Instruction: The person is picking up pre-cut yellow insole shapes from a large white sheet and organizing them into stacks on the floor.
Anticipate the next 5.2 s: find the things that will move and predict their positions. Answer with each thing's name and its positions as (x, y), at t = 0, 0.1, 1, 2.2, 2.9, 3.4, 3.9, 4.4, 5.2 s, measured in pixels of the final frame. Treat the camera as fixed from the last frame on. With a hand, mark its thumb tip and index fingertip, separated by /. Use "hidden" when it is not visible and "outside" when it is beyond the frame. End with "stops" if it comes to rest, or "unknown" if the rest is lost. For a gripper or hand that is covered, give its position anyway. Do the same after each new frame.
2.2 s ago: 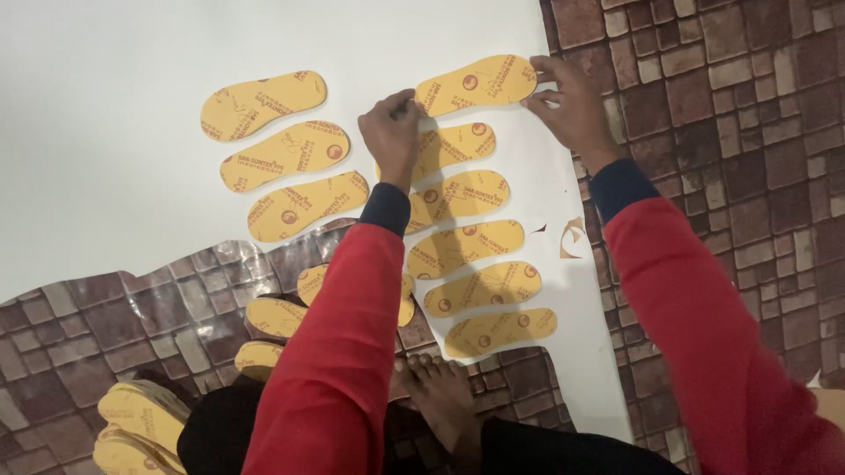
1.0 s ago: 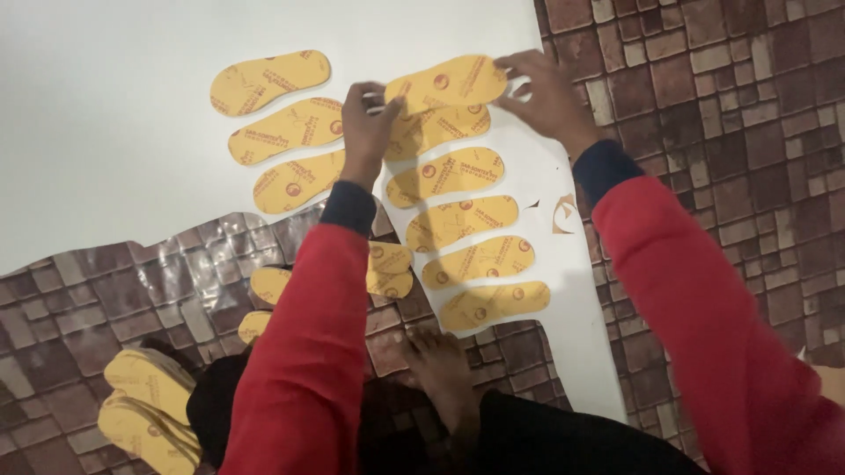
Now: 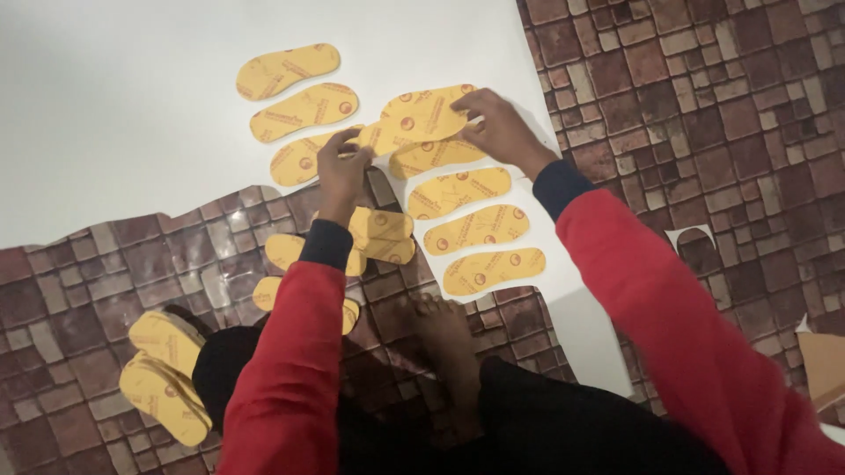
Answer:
yellow printed insole: (412, 124) (427, 115) (428, 139) (350, 202) (346, 217) stops
curved white sheet scrap: (555, 181) (555, 181) (555, 181) (555, 181) (555, 181) (555, 181) (555, 181) (557, 178) (701, 186)
left hand: (368, 150)/(357, 131) (383, 133)/(379, 121) (387, 166)/(373, 155) (317, 222)/(305, 220) (302, 234)/(292, 229) (303, 229)/(272, 227) (444, 257)/(431, 229) stops
right hand: (461, 136)/(451, 106) (475, 123)/(468, 99) (520, 176)/(517, 158) (532, 174)/(524, 170) (546, 190)/(547, 176) (594, 188)/(602, 168) (537, 214)/(532, 198) (548, 194)/(550, 192) (528, 230)/(531, 208)

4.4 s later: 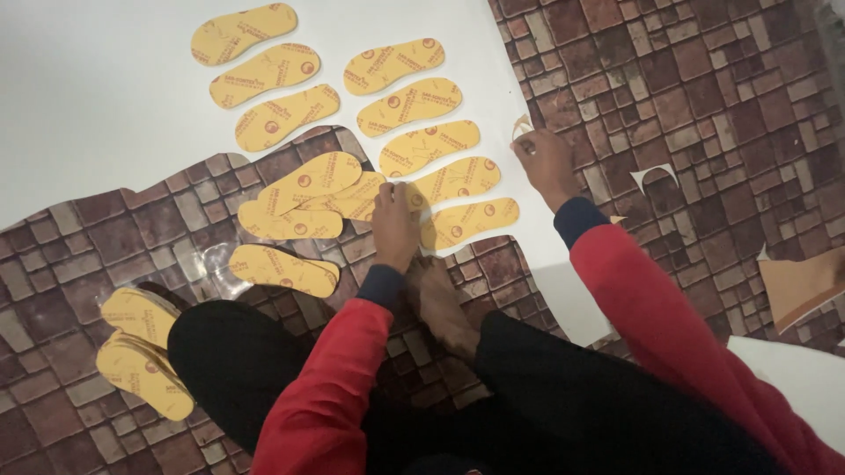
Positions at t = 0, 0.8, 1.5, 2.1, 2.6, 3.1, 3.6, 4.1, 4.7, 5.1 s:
yellow printed insole: (471, 220) (471, 220) (477, 220) (483, 217) (501, 208) stops
curved white sheet scrap: (522, 128) (653, 117) stops
left hand: (416, 214)/(403, 188) (417, 215)/(404, 189) (441, 242)/(429, 219) (459, 226)/(440, 214) (459, 230)/(444, 212) (453, 227)/(446, 216) (451, 227)/(446, 218) (451, 225)/(447, 212) stops
right hand: (514, 145)/(516, 143) (497, 180)/(499, 160) (503, 219)/(505, 196) (525, 213)/(525, 194) (538, 212)/(554, 169) (539, 213)/(553, 173) (539, 214)/(540, 188) (538, 218)/(540, 192) stops

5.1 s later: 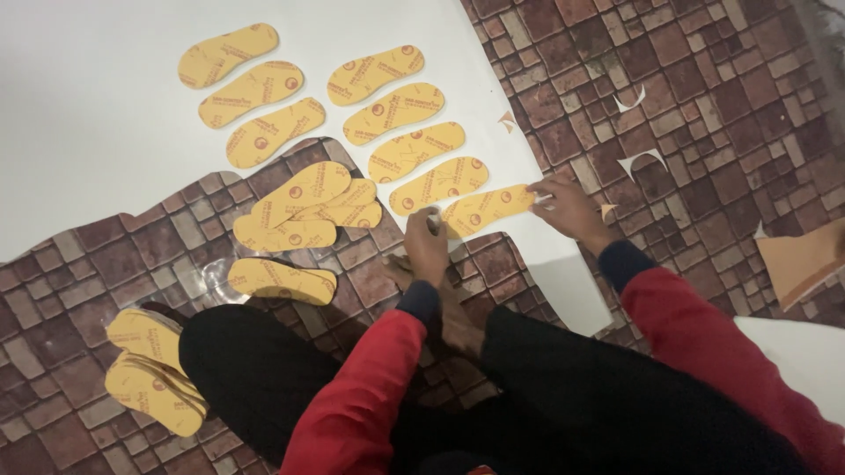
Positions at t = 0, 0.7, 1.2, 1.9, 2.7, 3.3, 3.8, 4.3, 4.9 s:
yellow printed insole: (440, 183) (447, 181) (448, 189) (448, 178) (476, 164) stops
left hand: (440, 224)/(434, 210) (409, 205)/(395, 191) (409, 209)/(398, 198) (415, 188)/(405, 188) (432, 181)/(425, 177) (428, 182)/(424, 180) stops
right hand: (530, 209)/(528, 188) (477, 176)/(483, 167) (475, 187)/(483, 170) (483, 174)/(471, 167) (522, 175)/(514, 144) (520, 177)/(513, 156) (519, 175)/(517, 140) (517, 175)/(522, 128) (517, 173)/(509, 155)

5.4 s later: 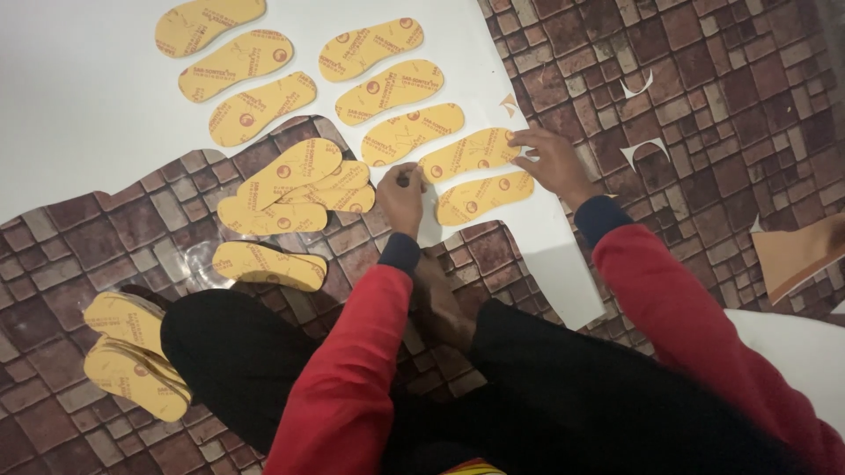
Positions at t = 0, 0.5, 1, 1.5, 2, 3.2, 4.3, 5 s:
yellow printed insole: (413, 133) (413, 131) (413, 127) (410, 126) (418, 135) (448, 105) stops
small white and tan scrap: (510, 103) (510, 103) (509, 105) (542, 93) (574, 82) stops
left hand: (420, 171)/(417, 169) (375, 159)/(356, 140) (377, 163)/(360, 140) (373, 159)/(363, 141) (371, 162)/(362, 151) (403, 129)/(399, 126) (407, 137)/(397, 128) (406, 138)/(397, 129)
right hand: (515, 162)/(508, 144) (457, 124)/(460, 101) (501, 112)/(501, 102) (537, 84)/(544, 44) (462, 129)/(460, 115) (499, 110)/(489, 89) (498, 110)/(515, 58) (498, 113)/(496, 83)

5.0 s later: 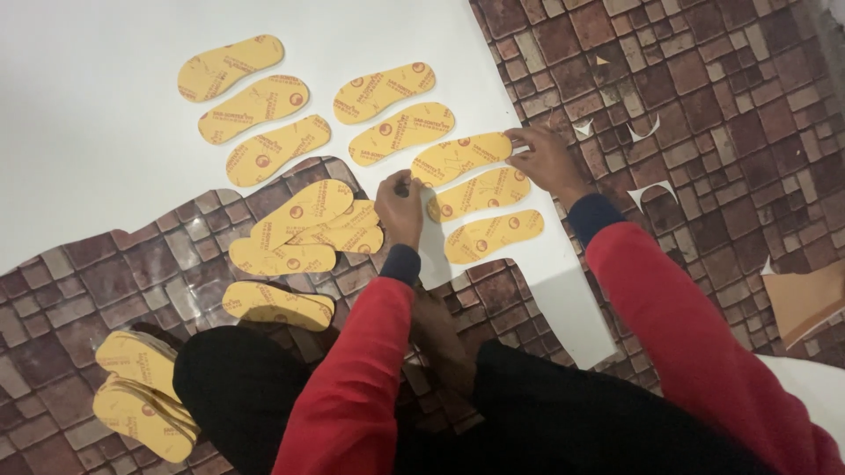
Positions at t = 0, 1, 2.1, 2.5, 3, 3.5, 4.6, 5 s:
yellow printed insole: (401, 133) (401, 133) (401, 133) (401, 133) (401, 133) (404, 135) (442, 109) (443, 106)
left hand: (416, 182)/(408, 173) (417, 181)/(408, 169) (415, 180)/(407, 169) (415, 180)/(406, 170) (390, 170)/(370, 155) (363, 173)/(346, 151) (394, 137)/(386, 126) (397, 133)/(389, 125)
right hand: (507, 160)/(506, 132) (509, 156)/(505, 128) (507, 158)/(500, 132) (506, 158)/(503, 130) (496, 134)/(489, 113) (442, 130)/(452, 108) (491, 120)/(487, 79) (493, 116)/(488, 91)

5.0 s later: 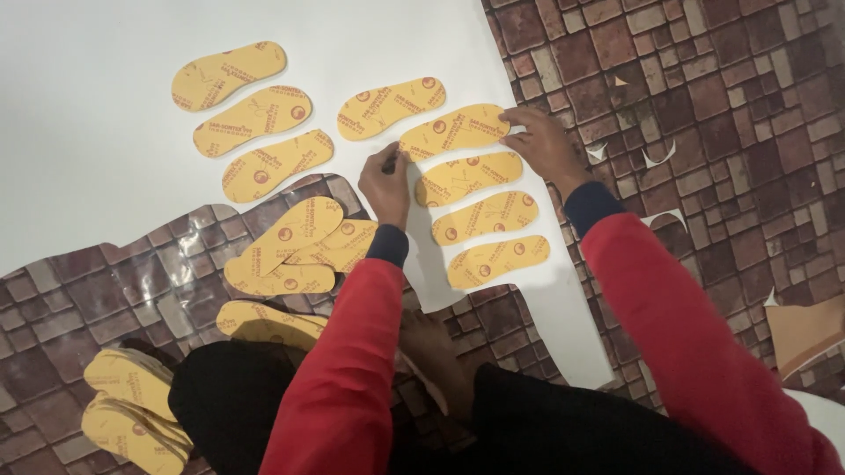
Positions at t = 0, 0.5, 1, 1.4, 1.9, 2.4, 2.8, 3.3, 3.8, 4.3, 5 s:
yellow printed insole: (454, 132) (454, 128) (455, 128) (456, 128) (434, 124) stops
yellow printed insole: (392, 107) (392, 107) (392, 107) (392, 107) (392, 107) (391, 103) (391, 105) (405, 129) (439, 77) (441, 87) (444, 87)
left hand: (404, 154)/(395, 144) (398, 150)/(392, 143) (399, 151)/(393, 142) (398, 151)/(393, 142) (384, 152)/(363, 137) (369, 133)/(367, 134) (363, 135)/(342, 119) (365, 153)/(357, 145) (392, 100)/(398, 102) (393, 107)/(386, 103) (392, 111)/(386, 100)
right hand: (505, 140)/(502, 114) (501, 138)/(508, 97) (504, 138)/(499, 116) (502, 139)/(497, 120) (485, 110)/(478, 89) (423, 105)/(440, 75) (420, 112)/(424, 76) (434, 124)/(443, 112) (473, 81)/(483, 45) (483, 93)/(478, 64) (487, 92)/(485, 68)

